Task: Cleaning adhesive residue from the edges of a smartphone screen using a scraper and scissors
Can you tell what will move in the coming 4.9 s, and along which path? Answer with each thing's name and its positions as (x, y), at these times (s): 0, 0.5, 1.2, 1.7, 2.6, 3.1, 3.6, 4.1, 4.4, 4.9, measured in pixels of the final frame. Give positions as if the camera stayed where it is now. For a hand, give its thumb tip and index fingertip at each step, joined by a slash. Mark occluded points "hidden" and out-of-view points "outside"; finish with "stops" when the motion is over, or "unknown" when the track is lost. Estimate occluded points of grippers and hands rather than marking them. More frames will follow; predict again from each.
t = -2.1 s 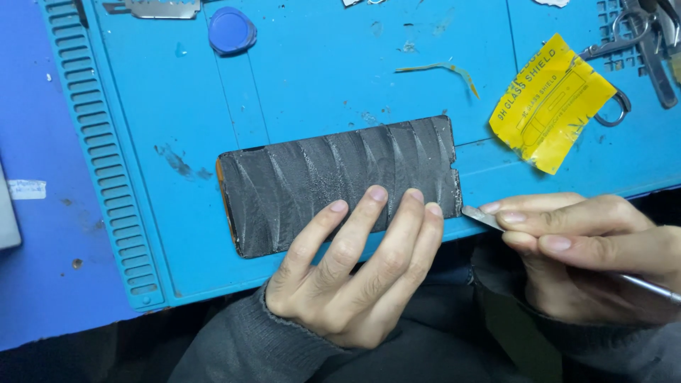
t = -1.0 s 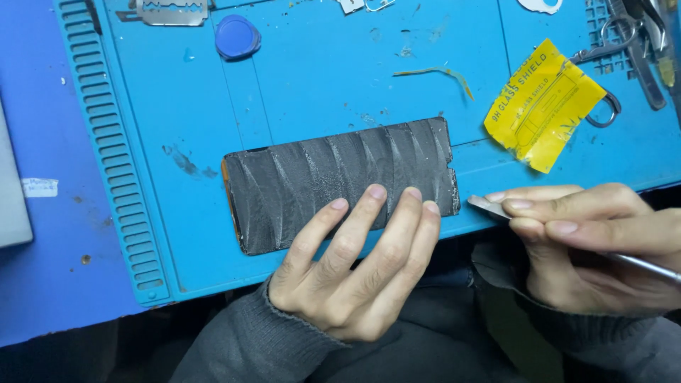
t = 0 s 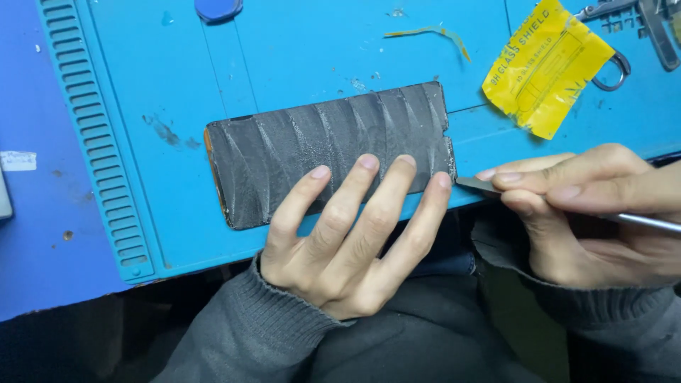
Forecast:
right hand: (509, 169)/(528, 198) (523, 212)/(532, 201) (547, 192)/(531, 198) (523, 221)/(501, 199) (524, 227)/(490, 199) (541, 248)/(515, 209) (519, 222)/(515, 209) (545, 202)/(526, 190) (558, 259)/(519, 205) (548, 249)/(521, 198)

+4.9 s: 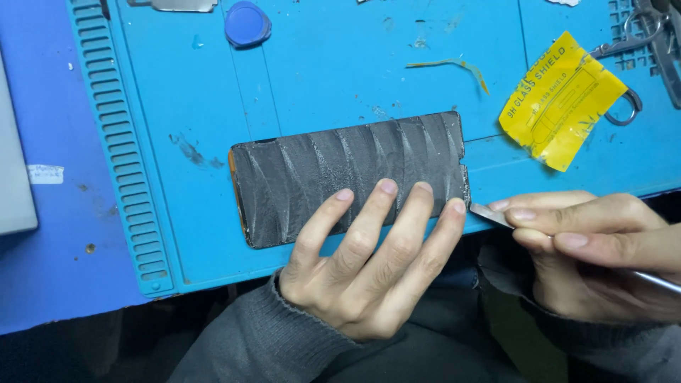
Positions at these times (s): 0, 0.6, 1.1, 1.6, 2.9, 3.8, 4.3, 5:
right hand: (559, 269)/(535, 219) (574, 276)/(531, 229) (541, 266)/(529, 225) (572, 282)/(539, 226) (527, 212)/(525, 223) (548, 168)/(578, 179) (537, 150)/(588, 111) (523, 154)/(519, 161)

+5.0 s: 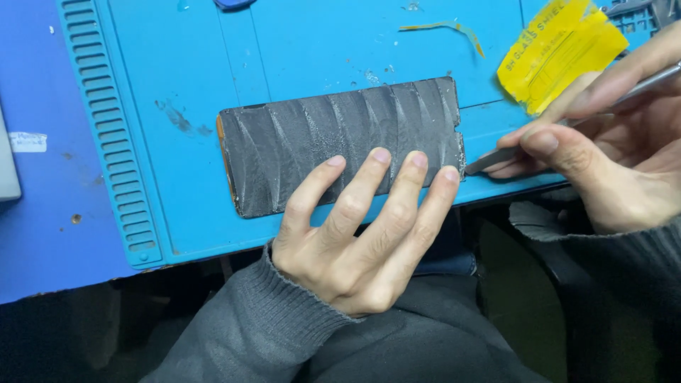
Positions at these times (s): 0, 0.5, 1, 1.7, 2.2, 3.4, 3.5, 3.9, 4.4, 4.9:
left hand: (446, 194)/(454, 172) (449, 192)/(456, 174) (447, 196)/(455, 173) (443, 189)/(453, 171) (446, 188)/(455, 171) (441, 195)/(454, 174) (443, 196)/(456, 174) (437, 194)/(445, 190) stops
right hand: (521, 126)/(516, 134) (521, 123)/(519, 135) (518, 128)/(533, 138) (516, 127)/(518, 146) (517, 124)/(515, 146) (526, 117)/(524, 142) (516, 129)/(521, 144) (518, 129)/(524, 150) (518, 130)/(533, 149) (545, 156)/(564, 156)

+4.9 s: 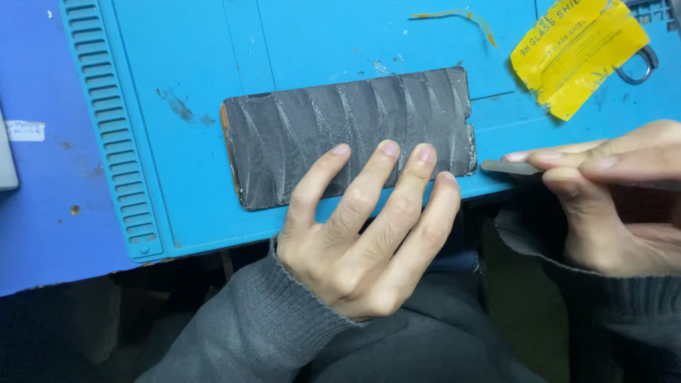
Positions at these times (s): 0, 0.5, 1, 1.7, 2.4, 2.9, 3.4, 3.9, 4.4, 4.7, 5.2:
left hand: (444, 183)/(449, 184) (443, 190)/(452, 187) (447, 191)/(451, 190) (453, 199)/(460, 190) (458, 192)/(461, 181) (458, 191)/(464, 180) (457, 188)/(464, 181) (458, 188)/(466, 179) (457, 188)/(465, 178) (461, 187)/(466, 179) (462, 194)/(470, 180)
right hand: (553, 155)/(573, 154) (574, 174)/(553, 181) (536, 220)/(543, 201) (548, 191)/(544, 194) (535, 186)/(547, 200) (526, 186)/(542, 198) (527, 184)/(549, 199) (535, 178)/(551, 191) (523, 185)/(544, 193) (527, 179)/(545, 195) (528, 178)/(559, 203)

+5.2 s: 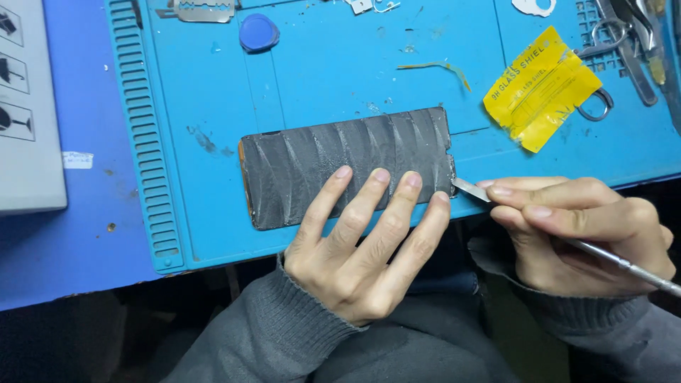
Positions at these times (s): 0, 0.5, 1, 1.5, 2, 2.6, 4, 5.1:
right hand: (503, 198)/(530, 221) (503, 206)/(531, 219) (502, 210)/(524, 220) (507, 203)/(529, 219) (507, 204)/(526, 219) (497, 211)/(522, 215) (525, 191)/(540, 223) (502, 215)/(519, 215)

